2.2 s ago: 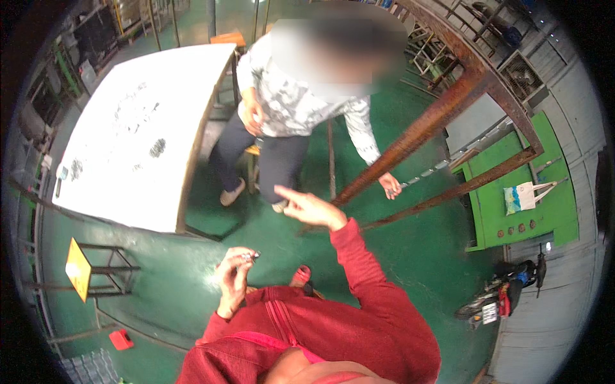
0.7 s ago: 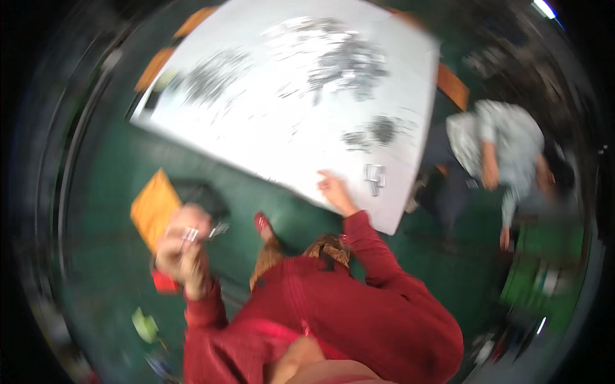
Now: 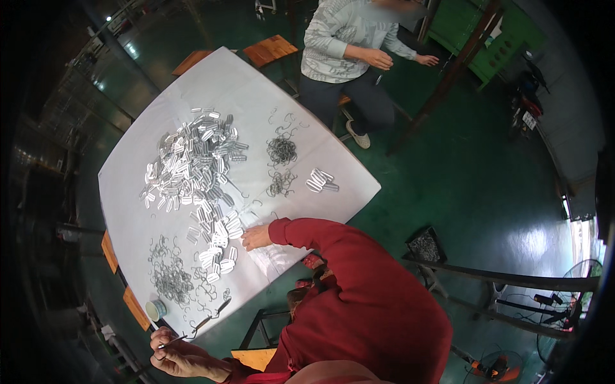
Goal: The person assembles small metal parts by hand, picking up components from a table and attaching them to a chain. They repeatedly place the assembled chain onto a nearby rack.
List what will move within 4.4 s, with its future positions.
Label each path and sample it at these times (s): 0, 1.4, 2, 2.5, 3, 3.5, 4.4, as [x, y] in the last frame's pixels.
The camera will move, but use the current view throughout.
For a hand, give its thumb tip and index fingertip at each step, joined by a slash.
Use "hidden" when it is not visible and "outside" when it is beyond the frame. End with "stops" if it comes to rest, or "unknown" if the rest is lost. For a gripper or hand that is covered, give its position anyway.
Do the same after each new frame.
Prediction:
chain of linked metal buckles: [200, 324] [211, 307] [235, 301] [239, 343] hidden hidden [256, 351]
slotted metal buckle: [234, 228] [268, 243] [270, 248] [270, 255] [256, 332] [265, 350] [261, 351]
left hand: [163, 353]/[161, 346] [206, 340]/[205, 339] [243, 345]/[240, 342] [251, 351]/[250, 350] [258, 342]/[261, 339] [265, 349]/[266, 342] [181, 304]/[180, 302]
right hand: [255, 248]/[251, 248] [270, 247]/[269, 241] [273, 251]/[271, 247] [276, 261]/[280, 249] [262, 335]/[263, 326] [273, 348]/[276, 344] [268, 350]/[270, 347]

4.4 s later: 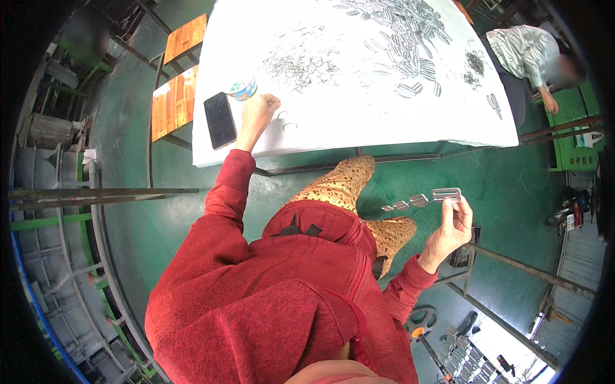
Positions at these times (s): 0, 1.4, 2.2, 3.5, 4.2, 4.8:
chain of linked metal buckles: [407, 204] [427, 194] [403, 161] [386, 166] [390, 164] [392, 161]
slotted metal buckle: [446, 195] [436, 186] [415, 162] [393, 167] [393, 155] hidden
curved wire hook: hidden hidden hidden hidden [386, 125] [400, 149]
left hand: [275, 105]/[274, 103] [344, 146]/[356, 135] [322, 146]/[319, 144] [308, 58]/[303, 59] [382, 115]/[384, 114] [396, 158]/[395, 151]
right hand: [445, 201]/[457, 194] [436, 190]/[438, 187] [423, 169]/[424, 166] [397, 171]/[398, 167] [399, 161]/[401, 146] [396, 165]/[401, 149]

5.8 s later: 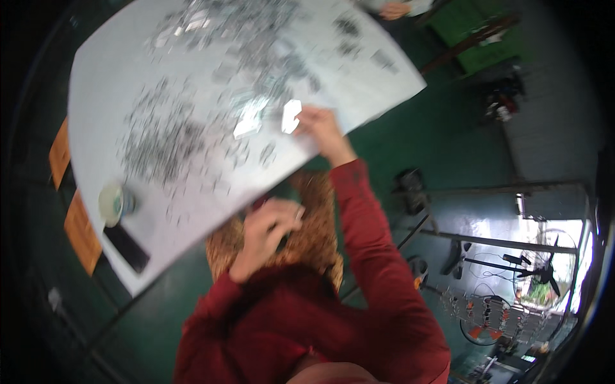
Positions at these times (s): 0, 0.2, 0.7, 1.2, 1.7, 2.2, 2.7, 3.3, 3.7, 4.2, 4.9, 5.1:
chain of linked metal buckles: hidden hidden hidden [279, 205] [275, 215] [283, 218] [292, 209] [275, 220] [280, 217] [266, 232] [289, 212] [283, 214]
slotted metal buckle: [291, 116] [301, 151] [298, 184] [291, 193] [292, 199] [290, 200] [295, 200] [284, 215] [287, 214] [273, 221] [294, 200] hidden
curved wire hook: hidden hidden hidden hidden hidden hidden hidden hidden hidden [182, 111] [295, 191] [293, 194]
left hand: [295, 223]/[294, 222] [293, 209]/[293, 205] [294, 203]/[290, 197] [184, 133]/[183, 129] [182, 123]/[181, 123] [284, 199]/[280, 197] [249, 168]/[254, 164] [174, 144]/[174, 141] [183, 122]/[183, 121] [181, 121]/[183, 120] [288, 197]/[290, 196] [293, 199]/[293, 197]
right hand: [296, 119]/[289, 112] [306, 154]/[303, 141] [305, 190]/[309, 174] [300, 201]/[302, 186] [301, 204]/[302, 191] [301, 205]/[301, 195] [302, 210]/[301, 198] [293, 216]/[292, 208] [296, 215]/[295, 207] [284, 220]/[282, 213] [298, 201]/[301, 184] [301, 203]/[310, 174]

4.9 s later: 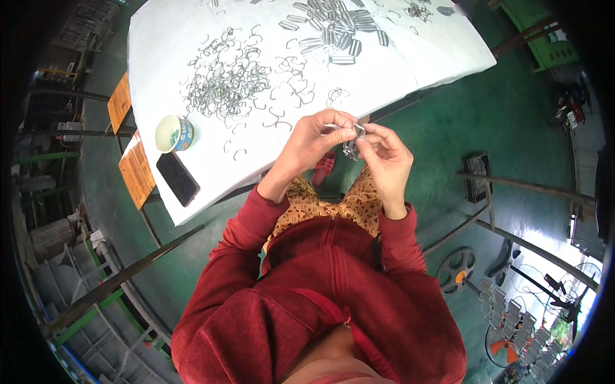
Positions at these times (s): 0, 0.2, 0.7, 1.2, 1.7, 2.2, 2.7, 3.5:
chain of linked metal buckles: [350, 151] [343, 152] [339, 152] [335, 152] [327, 138] [332, 148] [336, 158] [336, 151]
slotted metal buckle: [342, 60] [342, 60] [338, 58] [356, 107] [355, 115] [348, 134] [356, 148] [357, 136]
left hand: [351, 133]/[352, 133] [355, 136]/[355, 135] [340, 150]/[343, 147] [351, 131]/[352, 129] [316, 113]/[309, 97] [252, 77]/[251, 80] [248, 72]/[245, 74] [253, 65]/[251, 68]
right hand: [360, 142]/[365, 125] [363, 144]/[376, 117] [344, 65]/[341, 60] [364, 113]/[366, 100] [365, 124]/[369, 111] [359, 145]/[362, 132] [366, 154]/[368, 141] [367, 143]/[371, 130]

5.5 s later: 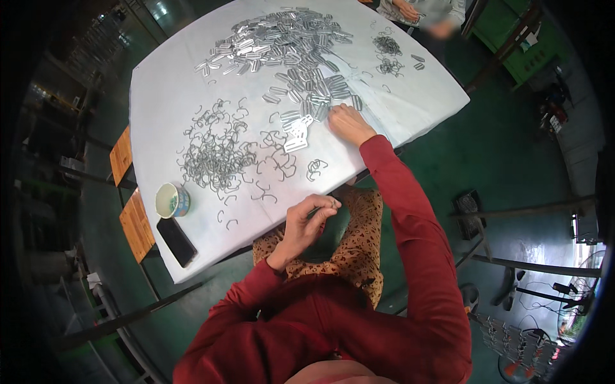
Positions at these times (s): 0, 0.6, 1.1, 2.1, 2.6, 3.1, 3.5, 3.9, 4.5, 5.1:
chain of linked metal buckles: hidden [321, 221] [327, 215] [324, 222] [336, 226] [338, 217] [320, 228] [335, 216] [325, 200] [329, 209]
slotted metal buckle: [332, 113] [336, 184] [333, 185] [333, 211] [347, 213] [352, 199] [332, 217] hidden hidden hidden
curved wire hook: [335, 204] [336, 195] [338, 187] hidden hidden hidden hidden hidden hidden hidden
curved wire hook: hidden hidden hidden hidden hidden hidden hidden [344, 198] [325, 196] [329, 206]
left hand: [333, 211]/[331, 209] [338, 198]/[334, 195] [339, 196]/[329, 189] [235, 143]/[234, 139] [241, 134]/[240, 132] [339, 175]/[346, 172] [344, 189]/[351, 182] [335, 205]/[341, 195] [320, 210]/[323, 206] [322, 220]/[324, 215]
right hand: [335, 123]/[336, 115] [345, 176]/[344, 151] [343, 181]/[342, 169] [353, 201]/[350, 190] [362, 197]/[361, 185] [380, 180]/[377, 164] [372, 180]/[372, 155] [412, 181]/[434, 183] [383, 209]/[381, 199] [383, 219]/[380, 206]

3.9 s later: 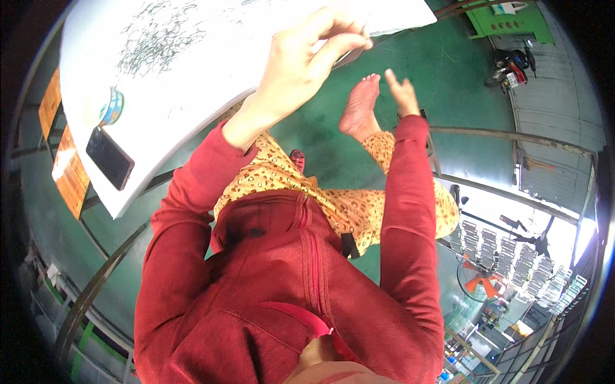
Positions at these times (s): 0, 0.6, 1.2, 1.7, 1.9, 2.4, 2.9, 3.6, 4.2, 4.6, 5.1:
chain of linked metal buckles: [350, 57] [321, 51] [326, 60] [327, 57] [335, 59] [312, 68] [316, 102] [309, 98] [308, 96] [316, 83] [336, 65]
slotted metal buckle: outside outside outside outside outside outside outside [325, 2] [328, 5] [327, 20] [354, 44]
curved wire hook: [366, 34] [321, 45] [326, 56] [328, 52] [336, 54] [313, 63] hidden hidden hidden hidden hidden
left hand: [354, 39]/[358, 33] [312, 62]/[315, 59] [315, 74]/[317, 69] [320, 70]/[324, 63] [324, 71]/[329, 66] [305, 78]/[310, 75] [311, 102]/[311, 102] [306, 101]/[305, 100] [305, 100]/[305, 98] [310, 85]/[313, 82] [328, 72]/[329, 68]
right hand: [384, 69]/[403, 78] [358, 91]/[353, 82] [359, 99]/[353, 88] [355, 100]/[351, 90] [367, 110]/[370, 104] [382, 66]/[376, 63] outside [332, 3]/outside [323, 14]/outside [325, 31]/[323, 10] [352, 57]/[357, 37]

